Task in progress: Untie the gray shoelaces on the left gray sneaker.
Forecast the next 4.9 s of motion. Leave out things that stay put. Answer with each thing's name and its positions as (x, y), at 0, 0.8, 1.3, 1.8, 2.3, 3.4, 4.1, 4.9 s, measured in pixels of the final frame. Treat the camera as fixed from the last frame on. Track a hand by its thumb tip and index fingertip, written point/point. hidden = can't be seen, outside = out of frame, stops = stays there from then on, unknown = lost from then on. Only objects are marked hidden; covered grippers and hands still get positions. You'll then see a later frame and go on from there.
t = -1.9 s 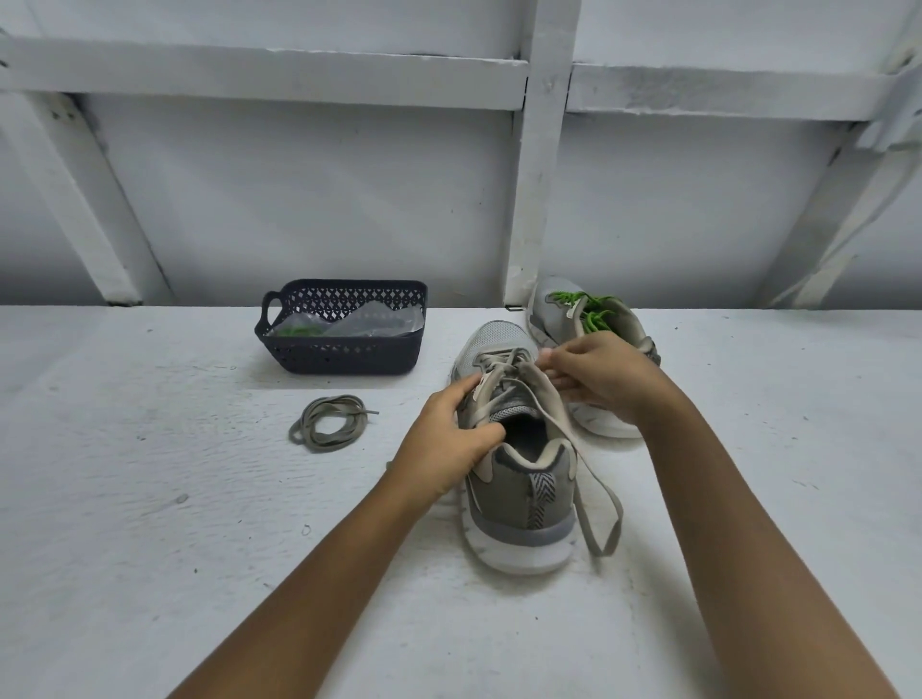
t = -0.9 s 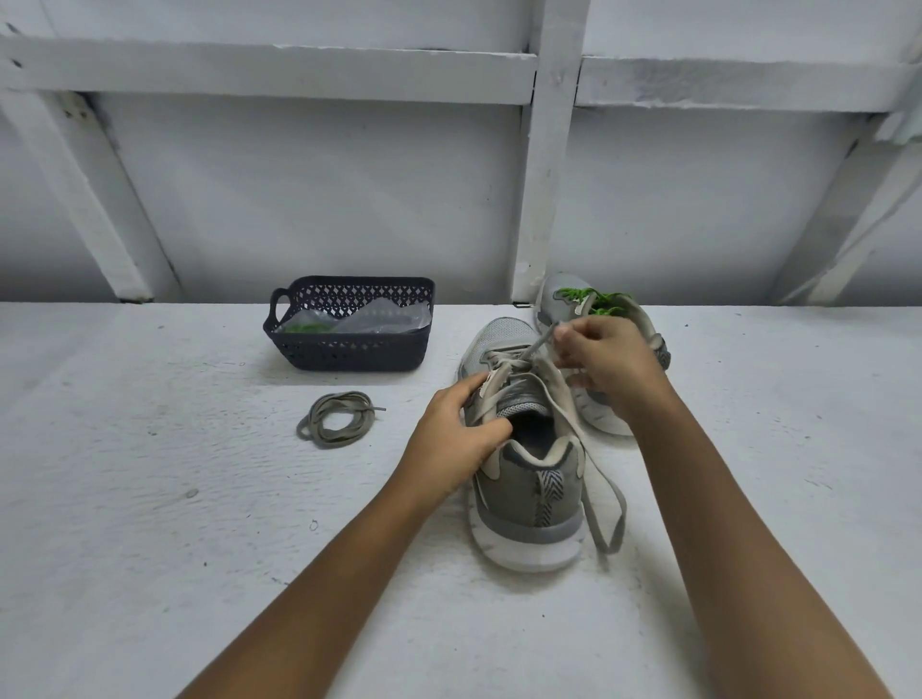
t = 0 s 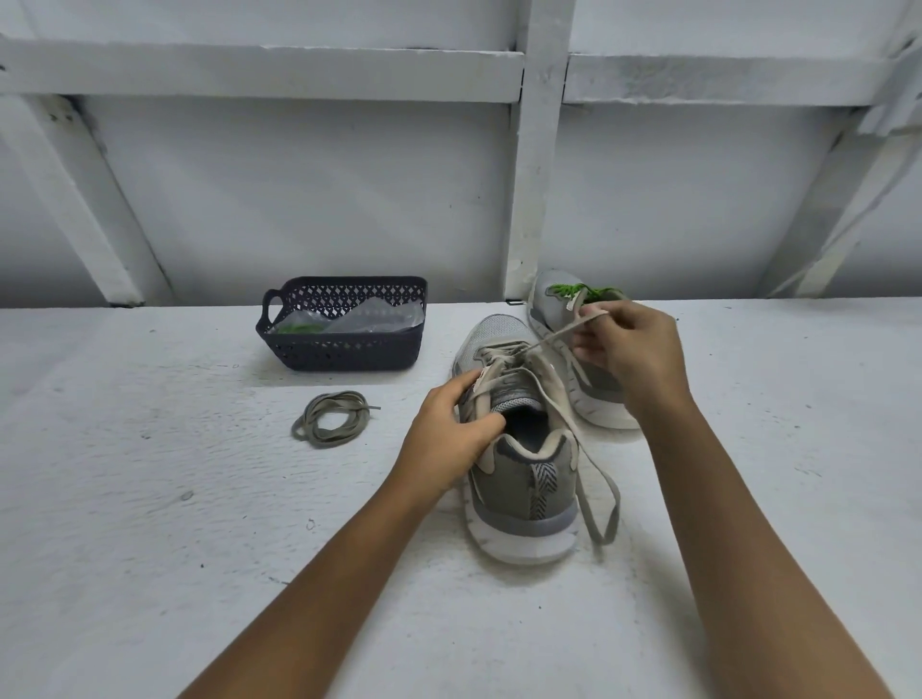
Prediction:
gray sneaker shoelace: (530, 352) (530, 353) (529, 352) (532, 350) (530, 348) (513, 350) (502, 355) (513, 358)
left hand: (502, 421)/(489, 368) (503, 419)/(494, 369) (495, 419)/(489, 367) (502, 418)/(496, 373) (501, 380)/(491, 371) (498, 307)/(508, 306) (449, 317)/(452, 324) (490, 356)/(499, 357)
right hand: (586, 306)/(576, 314) (563, 317)/(554, 337) (548, 329)/(541, 347) (541, 342)/(539, 356) (560, 323)/(558, 378) (539, 352)/(532, 368) stops

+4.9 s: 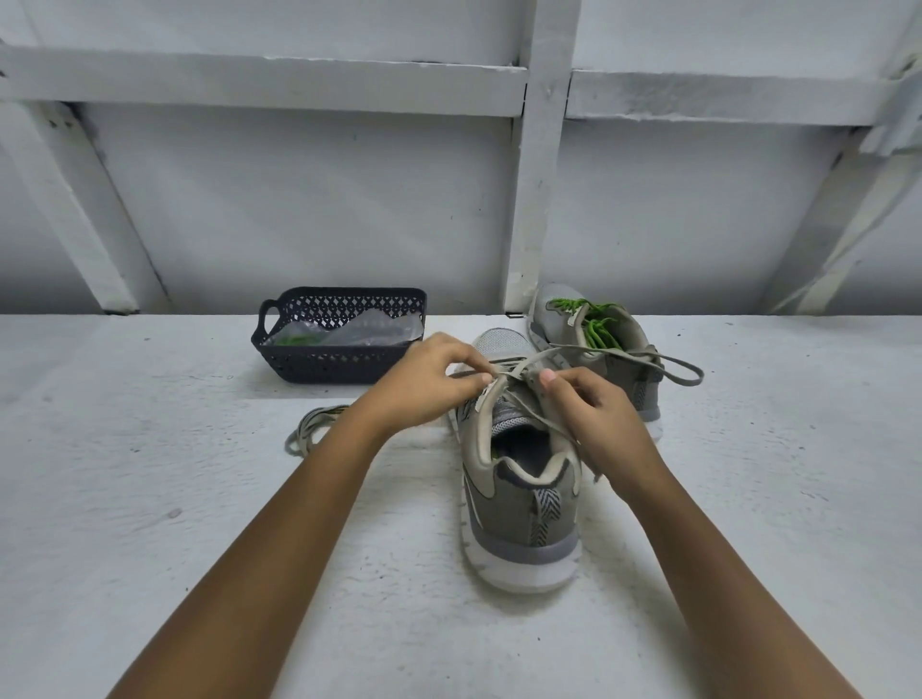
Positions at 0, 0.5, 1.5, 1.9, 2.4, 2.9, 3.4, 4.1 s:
left hand: (490, 373)/(499, 373) (480, 367)/(488, 364) (473, 344)/(471, 351) (426, 349)/(456, 325) (479, 334)/(479, 348) (505, 440)/(499, 376) (505, 438)/(487, 381) (504, 431)/(493, 383)
right hand: (542, 369)/(534, 383) (543, 369)/(533, 386) (543, 370)/(532, 385) (562, 364)/(550, 353) (545, 340)/(543, 354) (557, 409)/(558, 428) (527, 366)/(524, 377) (533, 361)/(534, 376)

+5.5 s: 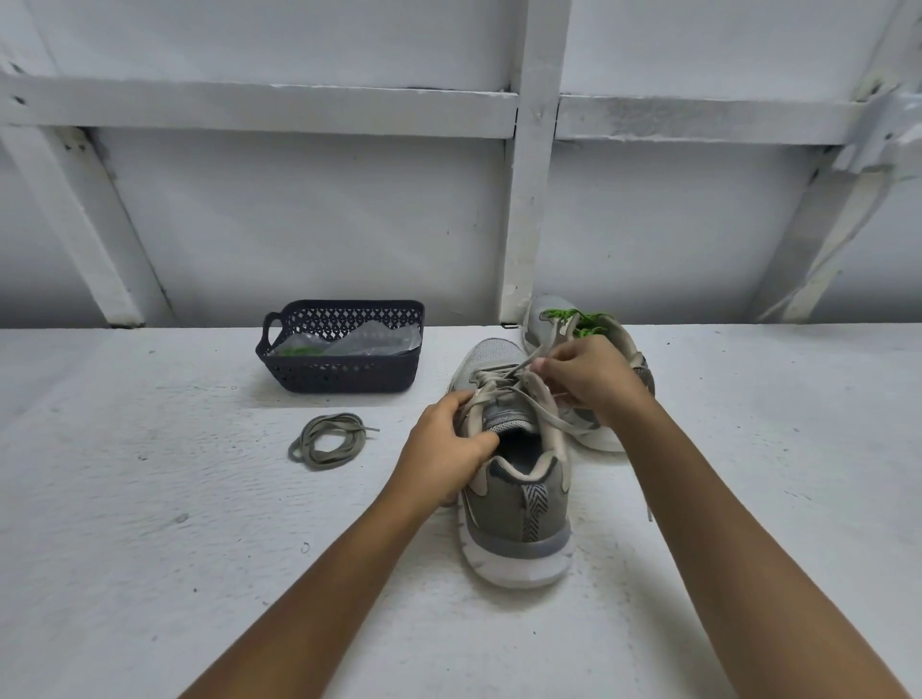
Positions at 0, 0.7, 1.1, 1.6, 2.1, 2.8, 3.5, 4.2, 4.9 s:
gray sneaker shoelace: (519, 380) (540, 370) (535, 370) (526, 373) (527, 373) (511, 373) (507, 368) stops
left hand: (491, 434)/(483, 389) (491, 435)/(493, 397) (489, 434)/(479, 387) (490, 431)/(484, 392) (490, 433)/(480, 390) (482, 376)/(491, 387) (472, 358)/(485, 370) (490, 363)/(485, 377) (466, 361)/(481, 364)
right hand: (536, 359)/(534, 377) (593, 305)/(577, 326) (576, 316)/(566, 333) (560, 335)/(552, 355) (570, 332)/(561, 349) (534, 363)/(524, 384) (530, 370)/(526, 383) (515, 373)/(531, 379) (529, 392)/(558, 414)

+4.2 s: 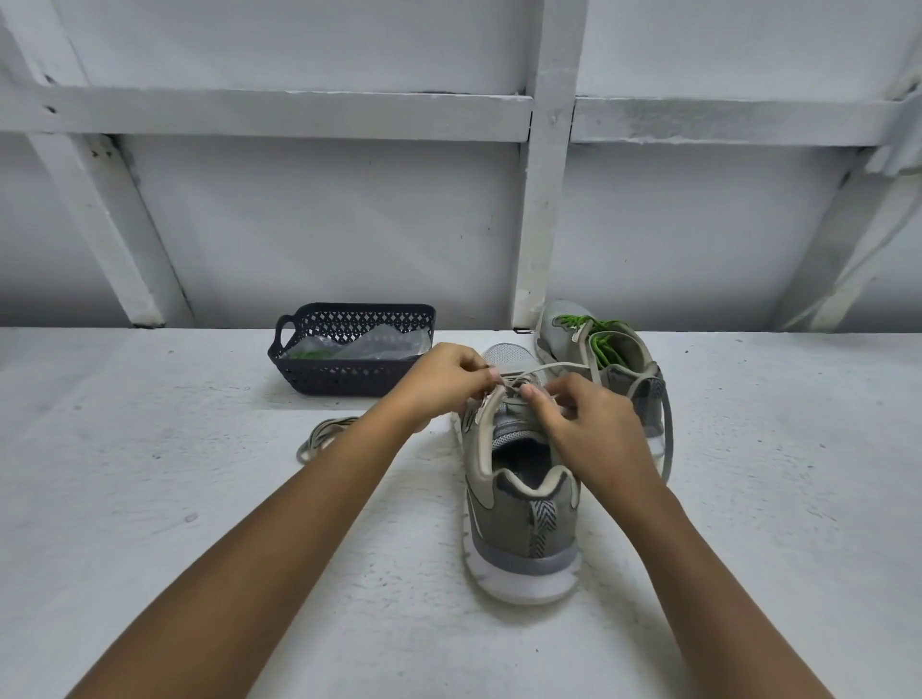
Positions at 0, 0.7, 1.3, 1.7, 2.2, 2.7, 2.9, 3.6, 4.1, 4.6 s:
gray sneaker shoelace: (516, 379) (513, 380) (515, 381) (501, 381) (496, 381) (496, 381) (488, 381) (506, 380) (496, 382) (511, 380)
left hand: (499, 369)/(494, 383) (475, 367)/(490, 370) (462, 359)/(476, 349) (420, 330)/(426, 336) (428, 330)/(433, 343) (457, 356)/(465, 364) (415, 344)/(422, 345) (474, 381)/(482, 388) (439, 347)/(449, 393) (481, 384)/(481, 386)
right hand: (523, 381)/(540, 387) (537, 401)/(567, 424) (537, 399)/(529, 397) (537, 398)/(529, 396) (537, 396)/(529, 392) (537, 397)/(531, 392) (537, 397)/(530, 394) (537, 397)/(529, 394) (542, 389)/(534, 391) (579, 372)/(566, 371)

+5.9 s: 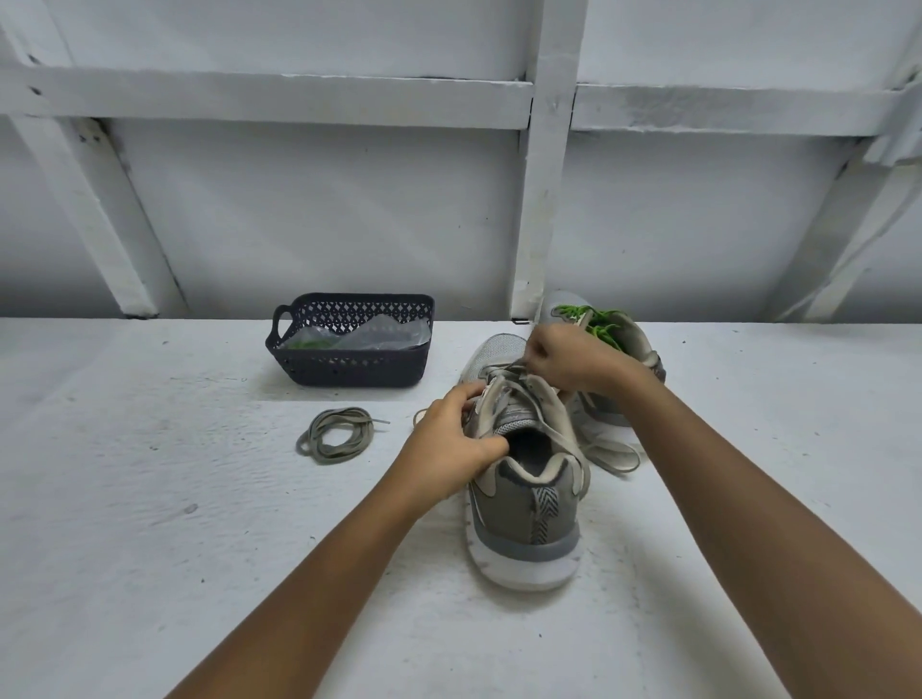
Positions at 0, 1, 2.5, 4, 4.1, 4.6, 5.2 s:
left hand: (502, 447)/(490, 382) (505, 442)/(493, 387) (502, 435)/(490, 382) (504, 438)/(495, 385) (502, 438)/(493, 385) (504, 381)/(498, 390) (496, 374)/(499, 376)
right hand: (536, 354)/(539, 370) (533, 356)/(543, 370) (537, 367)/(535, 372) (545, 347)/(545, 366) (562, 321)/(555, 342) (538, 360)/(546, 390) (539, 378)/(537, 385)

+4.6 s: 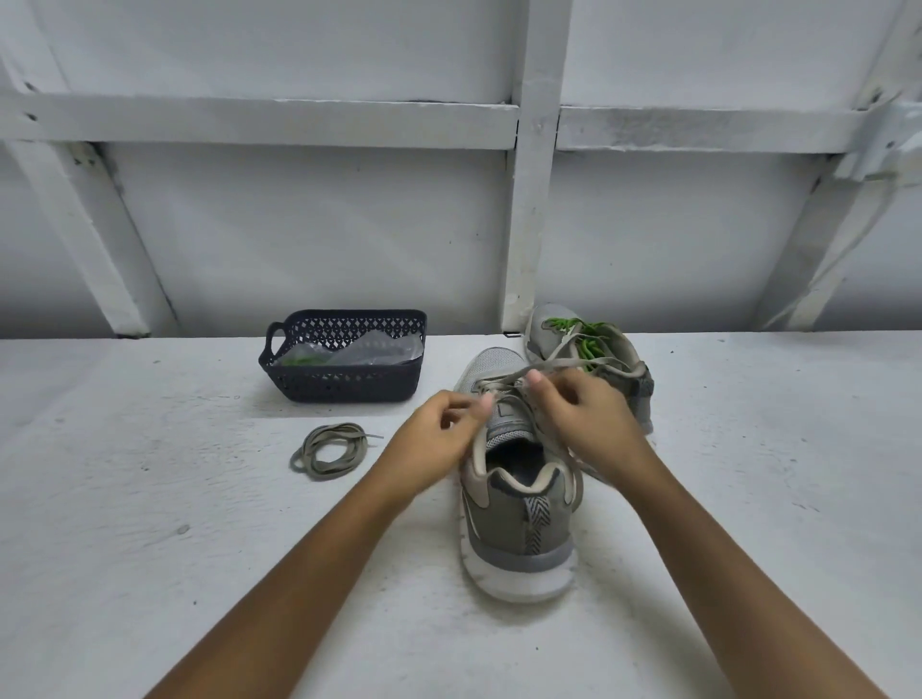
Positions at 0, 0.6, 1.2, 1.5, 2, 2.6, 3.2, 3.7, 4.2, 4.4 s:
gray sneaker shoelace: (524, 383) (520, 384) (517, 380) (509, 382) (503, 379) (497, 380) (495, 382) (487, 380) (477, 380) (487, 383)
left hand: (495, 394)/(490, 403) (488, 387)/(491, 389) (506, 341)/(504, 325) (480, 385)/(482, 393) (481, 354)/(467, 383) (476, 365)/(469, 392) (486, 370)/(477, 393) (450, 345)/(451, 369) (422, 327)/(430, 344) (482, 383)/(480, 396)
right hand: (529, 372)/(537, 402) (530, 390)/(529, 397) stops

